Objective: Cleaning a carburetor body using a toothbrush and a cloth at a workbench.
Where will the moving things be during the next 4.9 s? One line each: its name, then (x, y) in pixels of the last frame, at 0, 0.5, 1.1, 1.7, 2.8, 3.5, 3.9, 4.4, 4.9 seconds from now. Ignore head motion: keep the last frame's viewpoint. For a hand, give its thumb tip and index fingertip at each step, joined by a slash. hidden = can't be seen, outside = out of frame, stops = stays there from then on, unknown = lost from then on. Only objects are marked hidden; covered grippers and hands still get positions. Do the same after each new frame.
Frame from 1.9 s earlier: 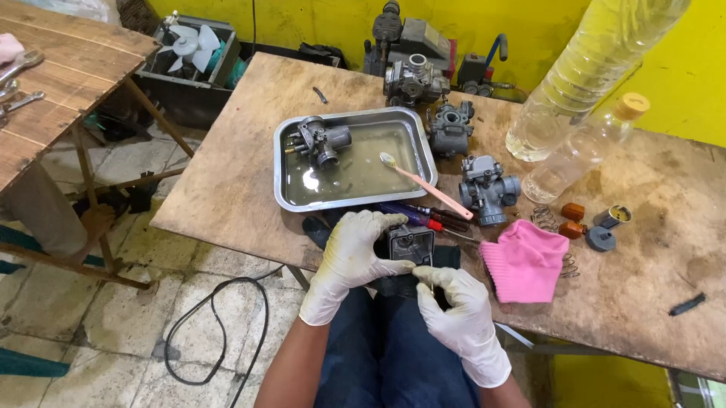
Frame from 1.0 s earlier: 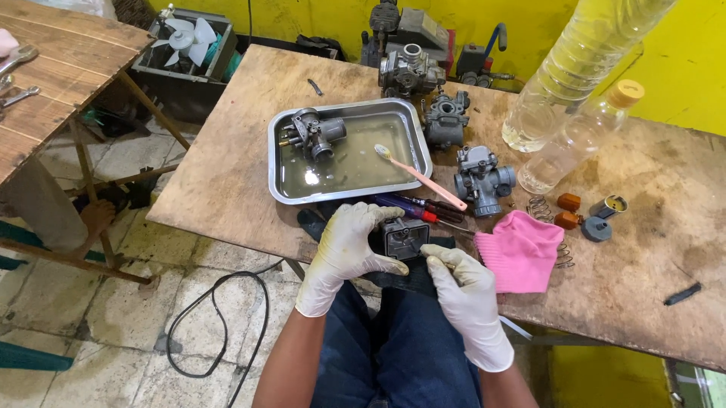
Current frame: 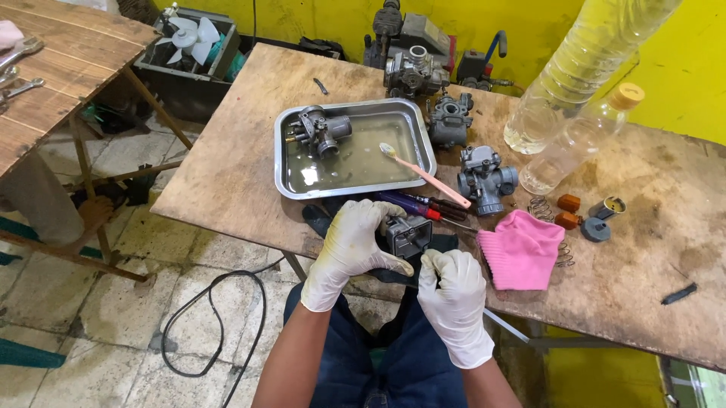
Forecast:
right hand: (429, 257)/(430, 254) (414, 261)/(412, 254) (410, 259)/(409, 258) (413, 258)/(409, 256) (414, 258)/(411, 259) (413, 264)/(410, 264) (416, 258)/(414, 259) (418, 257)/(416, 254) (422, 257)/(420, 249)

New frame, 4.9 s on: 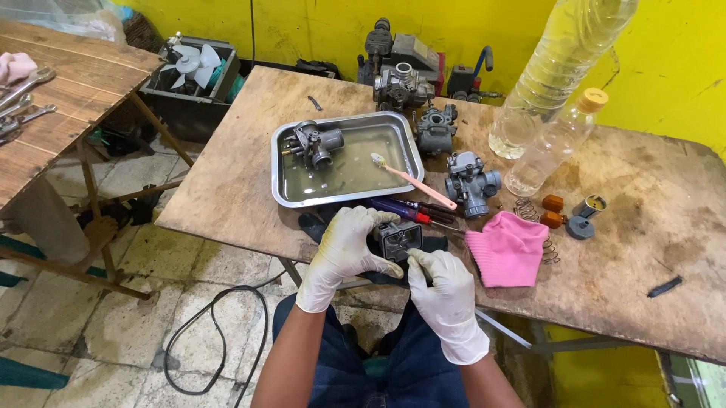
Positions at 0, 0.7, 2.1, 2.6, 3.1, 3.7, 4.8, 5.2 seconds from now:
grey metal carburetor float bowl: (399, 238) (404, 234) (407, 237) (413, 241) stops
left hand: (402, 276)/(398, 217) (402, 265)/(397, 215) (401, 262)/(402, 209) (401, 264)/(407, 221) (404, 264)/(404, 231) stops
right hand: (413, 258)/(411, 251) (412, 244)/(411, 237) (419, 256)/(416, 247) (425, 264)/(430, 255) (427, 263)/(424, 255) (424, 256)/(424, 251) (425, 264)/(420, 260) (425, 264)/(420, 262)

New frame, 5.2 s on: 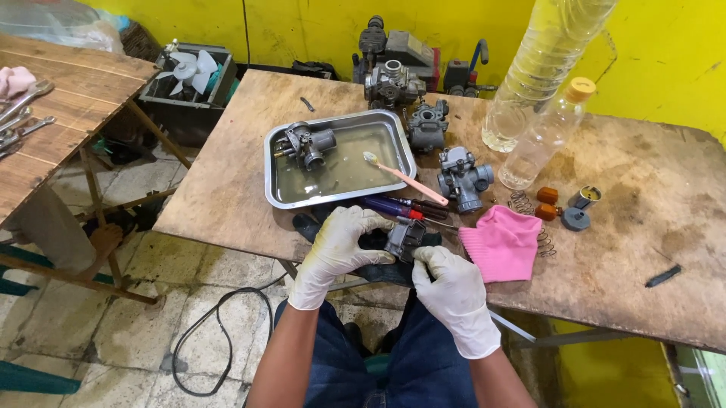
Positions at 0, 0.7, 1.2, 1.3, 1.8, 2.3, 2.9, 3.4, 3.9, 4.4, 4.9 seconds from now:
left hand: (391, 262)/(394, 229) (391, 262)/(394, 230) (395, 262)/(395, 230) (394, 263)/(394, 231) (395, 262)/(394, 232) (395, 262)/(394, 232) (393, 256)/(393, 229) (388, 253)/(388, 224) (394, 261)/(393, 216) (392, 269)/(387, 222) (396, 267)/(391, 211)
right hand: (418, 260)/(413, 258) (419, 260)/(414, 255) (417, 255)/(411, 249) (413, 259)/(409, 254) (417, 254)/(411, 249) (419, 260)/(414, 255) (415, 261)/(410, 255) (409, 256)/(404, 246) (412, 259)/(407, 251) (429, 248)/(427, 237) (424, 244)/(420, 232)

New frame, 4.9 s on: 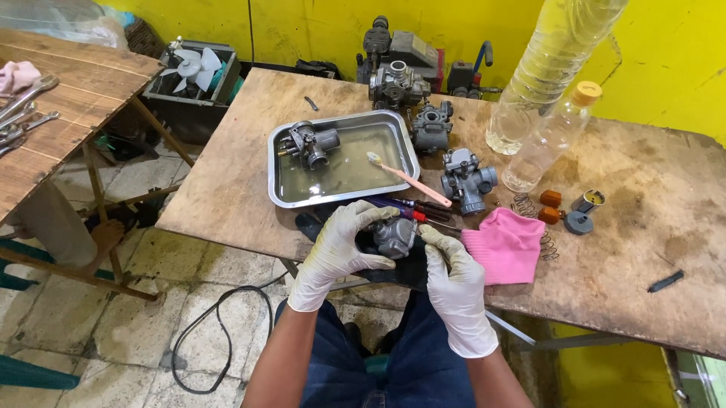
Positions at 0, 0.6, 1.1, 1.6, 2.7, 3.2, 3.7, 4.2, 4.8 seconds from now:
left hand: (400, 269)/(395, 212) (398, 276)/(397, 219) (400, 273)/(396, 225) (400, 270)/(393, 230) (399, 269)/(382, 237) stops
right hand: (428, 246)/(424, 234) (432, 248)/(426, 236) (424, 248)/(420, 240) (413, 260)/(406, 251) (432, 262)/(426, 255) (437, 256)/(430, 249) (427, 262)/(419, 256) (414, 258)/(407, 249) (408, 261)/(399, 254)

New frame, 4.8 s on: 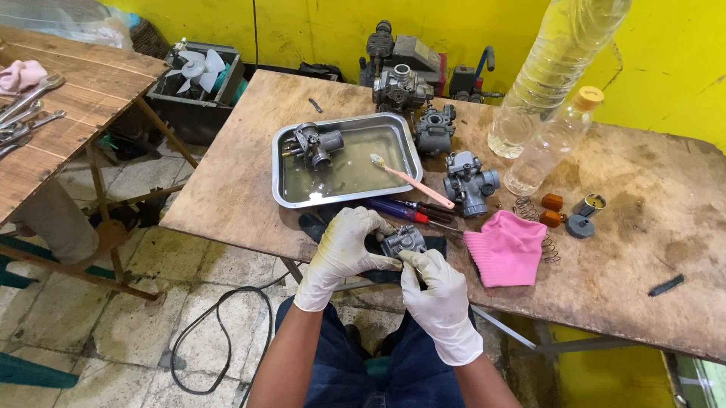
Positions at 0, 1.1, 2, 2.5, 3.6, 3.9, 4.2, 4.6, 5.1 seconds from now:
pink cloth: (506, 249) (506, 249) (500, 243) (513, 245) (381, 234) (380, 240) (386, 246) (378, 242) (376, 240)
thin cotton swab stick: hidden (427, 256) (445, 263) stops
left hand: (402, 269)/(387, 236) (394, 264)/(385, 233) (387, 256)/(391, 231) (387, 257)/(387, 233) (371, 238)/(380, 196) (370, 232)/(368, 188) (374, 228)/(368, 187) (358, 217)/(366, 187) (351, 211)/(359, 183)
right hand: (410, 262)/(401, 255) (435, 255)/(436, 237) (521, 253)/(535, 245) (558, 249)/(560, 239) (389, 243)/(392, 215) (378, 245)/(387, 230) (395, 241)/(400, 246) (384, 242)/(381, 225) (375, 251)/(384, 225)

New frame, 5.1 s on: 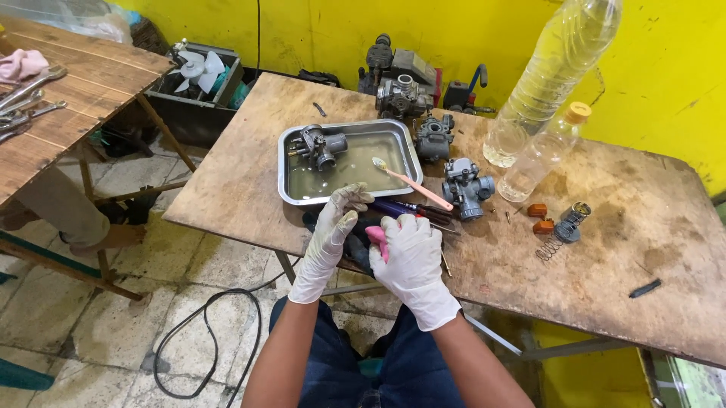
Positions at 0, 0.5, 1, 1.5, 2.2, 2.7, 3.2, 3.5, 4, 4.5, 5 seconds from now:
grey metal carburetor float bowl: hidden hidden hidden hidden hidden hidden hidden hidden (391, 236) (388, 241) (367, 234)
pink cloth: (377, 239) (373, 248) (378, 251) (380, 269) (395, 251) (393, 248) (392, 247) (391, 236) (407, 239) (424, 241) (390, 244)
left hand: (355, 210)/(362, 184) (351, 208)/(365, 185) (351, 209)/(366, 186) (356, 210)/(370, 196) (390, 238)/(390, 234) (393, 249)/(390, 240) (387, 252)/(383, 242) (388, 263)/(389, 233) (392, 266)/(398, 229) (387, 250)/(392, 223) (377, 256)/(389, 220)
right hand: (374, 251)/(384, 226) (377, 253)/(373, 228) (377, 250)/(384, 238) (379, 264)/(387, 253) (401, 255)/(403, 236) (383, 257)/(400, 224) (377, 249)/(386, 235) (386, 234)/(393, 223) (406, 221)/(400, 213) (436, 222)/(425, 219) (378, 239)/(382, 214)

